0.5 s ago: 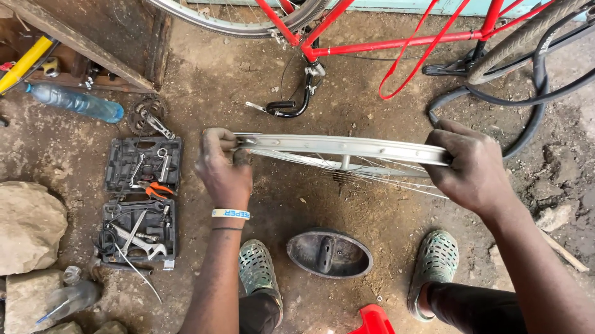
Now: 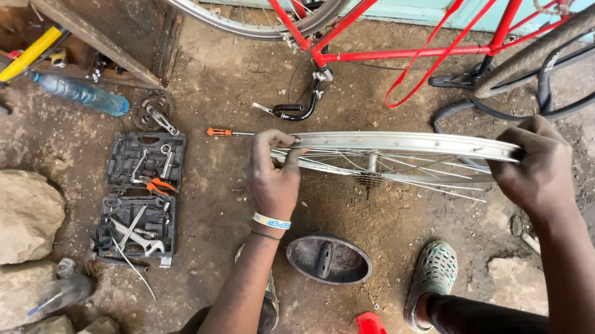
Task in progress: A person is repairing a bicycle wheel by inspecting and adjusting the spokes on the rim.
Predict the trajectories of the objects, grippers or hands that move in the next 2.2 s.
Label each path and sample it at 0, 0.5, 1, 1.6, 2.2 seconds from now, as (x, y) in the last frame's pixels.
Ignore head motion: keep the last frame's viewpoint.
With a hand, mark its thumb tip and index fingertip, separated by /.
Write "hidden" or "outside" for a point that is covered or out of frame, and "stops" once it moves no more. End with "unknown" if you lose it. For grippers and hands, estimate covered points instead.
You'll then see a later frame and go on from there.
silver bicycle wheel without tire: (374, 160) (372, 163) (367, 161) (371, 156) (410, 150)
left hand: (304, 142)/(286, 142) (308, 146)/(300, 146) (317, 145)/(306, 140) (296, 140)/(288, 130) (295, 171)/(296, 186)
right hand: (497, 152)/(491, 150) (505, 163)/(500, 160) (469, 152)/(477, 154) (448, 143)/(458, 151) outside

